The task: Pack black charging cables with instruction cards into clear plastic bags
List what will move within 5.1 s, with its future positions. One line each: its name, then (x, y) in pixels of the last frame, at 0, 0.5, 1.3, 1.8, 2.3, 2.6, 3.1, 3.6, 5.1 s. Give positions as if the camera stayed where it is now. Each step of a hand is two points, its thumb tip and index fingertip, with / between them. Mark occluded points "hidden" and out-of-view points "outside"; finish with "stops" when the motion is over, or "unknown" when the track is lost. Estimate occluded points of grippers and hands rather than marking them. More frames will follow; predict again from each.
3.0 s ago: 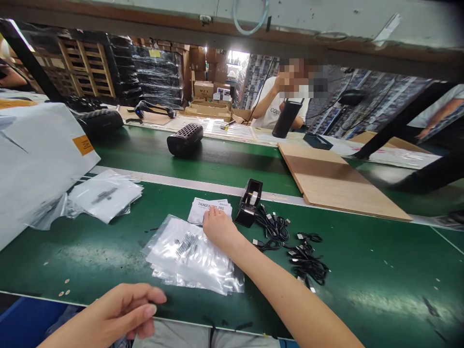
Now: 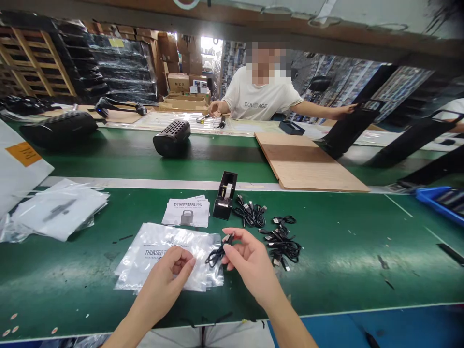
white Thunder Trail Pro instruction card: (164, 257) (165, 258) (167, 260) (163, 248) (160, 248) (179, 244) (186, 268) (187, 257) (181, 244)
coiled black charging cable: (218, 253) (199, 254) (156, 257) (150, 240) (150, 239) (177, 240) (176, 285) (181, 265) (177, 265)
clear plastic bag: (174, 255) (166, 257) (171, 256) (167, 247) (166, 246) (186, 243) (191, 261) (190, 251) (184, 251)
left hand: (194, 259)/(193, 267) (181, 247)/(180, 253) (144, 232)/(148, 236) (175, 269)/(179, 255) (223, 311)/(220, 268) (185, 299)/(194, 290) (171, 231)/(181, 236) (176, 230)/(180, 233) (175, 231)/(176, 240)
right hand: (226, 244)/(222, 232) (192, 244)/(184, 252) (161, 240)/(155, 243) (189, 226)/(192, 234) (186, 230)/(187, 238) (173, 220)/(177, 230) (218, 256)/(202, 229) (203, 233)/(202, 234) (222, 209)/(224, 217)

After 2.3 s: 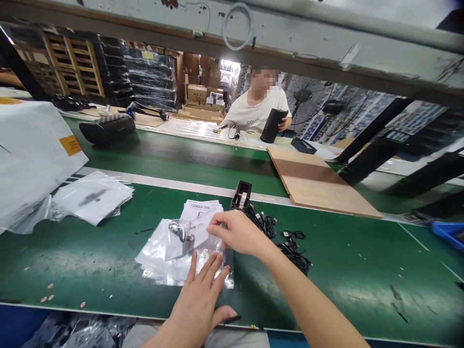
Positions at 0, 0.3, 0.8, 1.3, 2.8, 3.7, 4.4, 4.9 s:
white Thunder Trail Pro instruction card: (187, 240) (217, 235) (211, 260) (210, 252) (202, 240) (210, 237) hidden hidden
coiled black charging cable: (178, 231) (214, 232) (202, 274) (204, 257) (197, 257) (201, 256) hidden hidden
clear plastic bag: (188, 240) (217, 237) (211, 256) (210, 247) (201, 246) (206, 247) hidden hidden
left hand: (234, 311)/(233, 269) (207, 289)/(217, 282) (200, 226)/(205, 232) (201, 226)/(202, 230) (198, 227)/(197, 236) (204, 233)/(200, 243) unknown
right hand: (210, 227)/(210, 235) (212, 214)/(215, 223) (250, 249)/(236, 225) (226, 231)/(223, 233) (240, 213)/(240, 222) (210, 237)/(211, 252) (208, 223)/(203, 213) (204, 220)/(204, 211)

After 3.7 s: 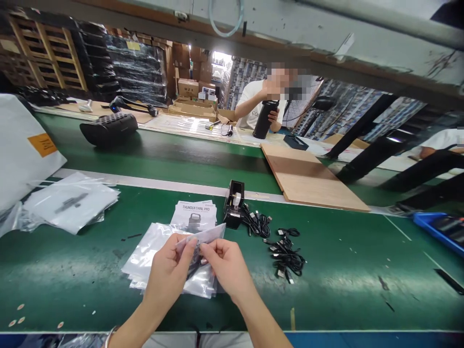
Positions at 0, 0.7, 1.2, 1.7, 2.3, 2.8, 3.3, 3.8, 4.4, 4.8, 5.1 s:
white Thunder Trail Pro instruction card: (194, 216) (194, 216) (188, 216) (191, 214) (181, 221) (247, 251) (258, 264) (243, 267) (232, 292) (227, 286) (201, 260)
clear plastic bag: hidden (178, 259) (178, 259) (178, 259) (178, 259) (178, 259) (182, 255) (179, 256) (178, 260) (181, 260) (188, 255)
right hand: (202, 242)/(204, 258) (201, 225)/(195, 215) (198, 222)/(197, 212) (193, 228)/(195, 218) (191, 227)/(188, 229) (256, 259)/(249, 265) (270, 269)/(261, 271) (253, 277)/(247, 275) (246, 291)/(243, 302) (241, 285)/(243, 304) (211, 268)/(209, 272)

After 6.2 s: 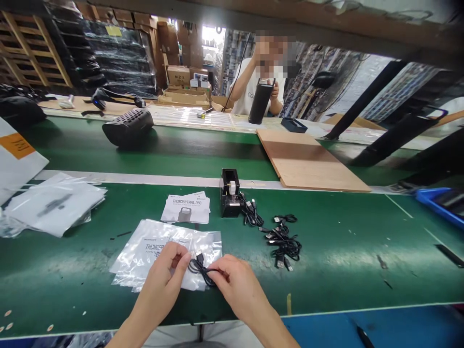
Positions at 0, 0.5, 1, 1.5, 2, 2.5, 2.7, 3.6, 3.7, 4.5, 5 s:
white Thunder Trail Pro instruction card: (165, 257) (161, 257) (167, 266) (162, 303) (172, 256) (178, 251) (162, 255) (182, 247) (183, 243) (182, 247) hidden
coiled black charging cable: (202, 269) (196, 260) (159, 245) (143, 312) (160, 268) (171, 271) (160, 273) (178, 267) (181, 263) (182, 278) hidden
clear plastic bag: (168, 253) (161, 258) (134, 277) hidden (139, 267) (155, 260) (144, 261) (164, 254) (168, 250) (168, 266) hidden
left hand: (190, 255)/(189, 263) (185, 264)/(187, 270) (150, 227)/(158, 230) (151, 271)/(173, 236) (159, 231)/(167, 231) (169, 240)/(168, 249) (148, 250)/(156, 246) (175, 235)/(181, 231) (177, 234)/(182, 229) (176, 242)/(181, 239) unknown
right hand: (212, 270)/(206, 275) (204, 260)/(200, 265) (155, 253)/(159, 258) (159, 297)/(165, 295) (192, 232)/(188, 232) (205, 223)/(187, 221) (193, 219)/(186, 216) (230, 205)/(230, 214) (231, 214)/(232, 224) (182, 243)/(201, 228) (194, 228)/(192, 217)

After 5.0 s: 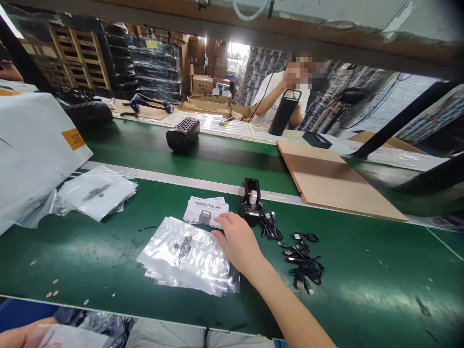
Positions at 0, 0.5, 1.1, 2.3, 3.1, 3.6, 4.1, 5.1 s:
white Thunder Trail Pro instruction card: (206, 213) (202, 212) (249, 253) (250, 263) (242, 276) (232, 281) (198, 250) (198, 247)
coiled black charging cable: hidden hidden (272, 222) (272, 222) (272, 222) (272, 222) (272, 222) (226, 264)
right hand: (217, 231)/(215, 220) (211, 215)/(210, 220) (263, 257)/(256, 246) (264, 269)/(257, 257) (253, 282)/(247, 275) (250, 284)/(243, 294) (259, 236)/(254, 242) (234, 264)/(230, 271)

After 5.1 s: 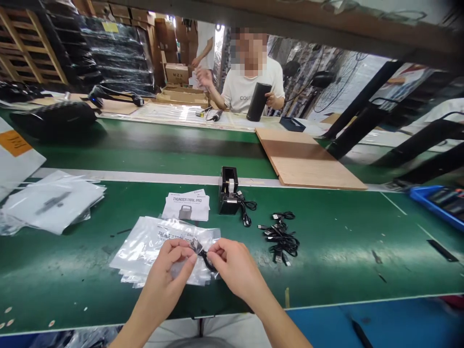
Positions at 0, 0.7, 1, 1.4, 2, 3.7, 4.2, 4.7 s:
white Thunder Trail Pro instruction card: (173, 244) (161, 256) (161, 250) (189, 290) (192, 251) (192, 236) hidden hidden
coiled black charging cable: (204, 255) (181, 259) (148, 248) (164, 293) (167, 265) (180, 270) hidden hidden
clear plastic bag: (167, 248) (159, 254) (159, 244) (187, 283) (187, 253) (190, 248) hidden hidden
left hand: (193, 255)/(194, 259) (180, 239)/(181, 247) (138, 218)/(150, 209) (171, 236)/(178, 246) (178, 232)/(187, 233) (188, 235)/(189, 245) unknown
right hand: (212, 254)/(209, 261) (179, 268)/(175, 273) (157, 229)/(161, 235) (197, 254)/(187, 248) (212, 222)/(197, 218) (190, 232)/(198, 254) (194, 230)/(191, 221) (187, 219)/(191, 216)

